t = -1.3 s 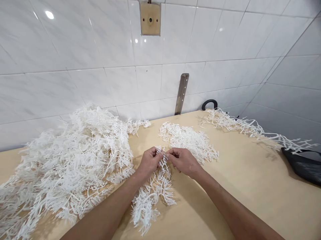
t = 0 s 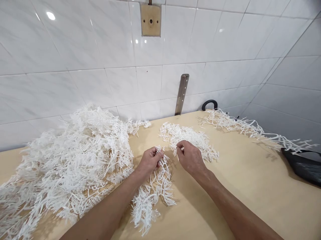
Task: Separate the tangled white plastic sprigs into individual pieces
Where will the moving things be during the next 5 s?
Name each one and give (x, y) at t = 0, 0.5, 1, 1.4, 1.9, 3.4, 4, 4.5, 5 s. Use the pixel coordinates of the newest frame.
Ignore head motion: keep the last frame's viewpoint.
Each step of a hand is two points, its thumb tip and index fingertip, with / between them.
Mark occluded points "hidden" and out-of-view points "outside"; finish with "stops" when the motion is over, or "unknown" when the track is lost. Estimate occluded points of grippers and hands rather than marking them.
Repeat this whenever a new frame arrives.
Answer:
left hand: (167, 151)/(162, 156) (167, 151)/(163, 155) (166, 152)/(161, 156) (166, 151)/(163, 155) (166, 150)/(161, 154) (165, 153)/(161, 155) (169, 151)/(165, 157) (174, 159)/(167, 159) (166, 153)/(162, 155)
right hand: (178, 148)/(177, 149) (167, 155)/(164, 157) (167, 157)/(166, 161) (172, 150)/(172, 153) (168, 154)/(166, 155) (168, 156)/(168, 161) (188, 140)/(188, 139) (170, 152)/(170, 155) (172, 148)/(174, 153)

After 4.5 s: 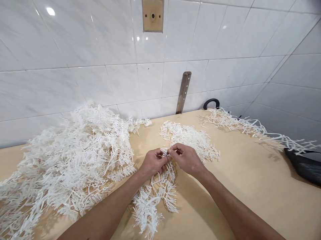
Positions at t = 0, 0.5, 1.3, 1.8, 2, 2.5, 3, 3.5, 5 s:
left hand: (175, 157)/(168, 157) (167, 152)/(163, 153) (166, 150)/(165, 153) (164, 145)/(162, 149) (164, 148)/(160, 148) (162, 149)/(158, 150) (165, 148)/(162, 150) (168, 152)/(165, 154) (167, 153)/(162, 159)
right hand: (171, 151)/(171, 154) (173, 146)/(175, 152) (169, 149)/(167, 152) (167, 158)/(158, 153) (166, 160)/(157, 157) (164, 162)/(155, 160) (172, 148)/(170, 150) (169, 149)/(167, 152) (171, 152)/(169, 154)

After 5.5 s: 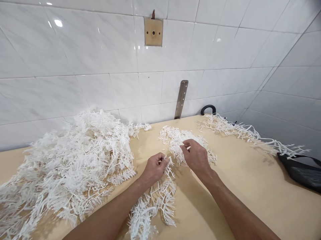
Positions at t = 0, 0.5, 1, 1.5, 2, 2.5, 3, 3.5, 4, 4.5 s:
left hand: (170, 159)/(166, 165) (168, 157)/(166, 162) (166, 158)/(164, 163) (165, 158)/(163, 162) (166, 156)/(165, 161) (166, 156)/(165, 162) (165, 157)/(163, 162) (166, 154)/(165, 157) (165, 154)/(165, 160) (165, 155)/(166, 160)
right hand: (184, 145)/(183, 145) (169, 157)/(167, 159) (172, 156)/(169, 159) (170, 157)/(168, 159) (181, 147)/(178, 147) (170, 157)/(167, 160) (175, 152)/(175, 153) (169, 152)/(169, 160) (168, 159)/(167, 162) (166, 158)/(167, 161)

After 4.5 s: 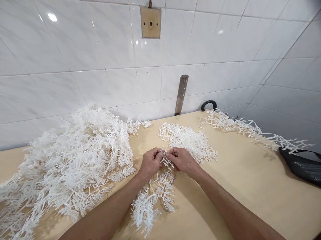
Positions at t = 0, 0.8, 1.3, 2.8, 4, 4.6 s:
right hand: (166, 155)/(167, 158) (166, 151)/(167, 157) (168, 151)/(167, 154) (166, 154)/(166, 157) (176, 144)/(175, 146) (168, 155)/(166, 158)

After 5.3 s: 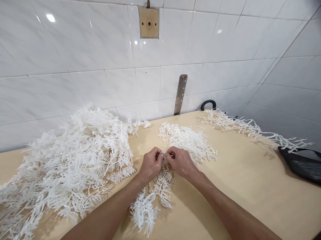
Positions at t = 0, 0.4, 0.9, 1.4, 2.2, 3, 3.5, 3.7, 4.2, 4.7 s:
white plastic branching sprig: (153, 191) (153, 192) (153, 191) (152, 193) (153, 182) (155, 181) (156, 184) (156, 185) (156, 185) (156, 188)
left hand: (164, 154)/(164, 157) (162, 153)/(160, 161) (163, 154)/(160, 161) (162, 157)/(160, 161) (157, 143)/(156, 150) (161, 146)/(159, 150) (167, 150)/(164, 154) (169, 152)/(165, 154) (169, 153)/(168, 153) (166, 154)/(164, 158)
right hand: (169, 155)/(167, 158) (166, 154)/(164, 157) (167, 154)/(165, 157) (167, 157)/(166, 161) (187, 139)/(188, 136) (167, 155)/(165, 152) (170, 147)/(170, 153) (170, 146)/(170, 157) (168, 154)/(172, 159) (169, 157)/(170, 160)

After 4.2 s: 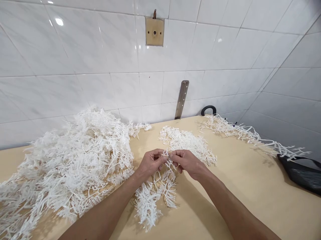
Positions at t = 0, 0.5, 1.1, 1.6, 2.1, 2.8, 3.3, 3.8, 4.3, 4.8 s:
white plastic branching sprig: (156, 188) (156, 191) (154, 185) (152, 184) (155, 180) (154, 179) (157, 176) (160, 168) (156, 169) (156, 176)
left hand: (170, 156)/(169, 156) (166, 157)/(165, 161) (159, 146)/(157, 152) (155, 144)/(155, 150) (151, 144)/(152, 149) (151, 142)/(152, 149) (158, 150)/(157, 147) (167, 179)/(160, 172) (150, 190)/(149, 194) (155, 166)/(157, 169)
right hand: (168, 158)/(173, 163) (170, 161)/(170, 163) (175, 150)/(175, 153) (167, 168)/(164, 170) (171, 162)/(171, 166) (169, 163)/(171, 167) (171, 161)/(172, 164) (172, 156)/(172, 158) (170, 157)/(171, 160) (167, 160)/(168, 163)

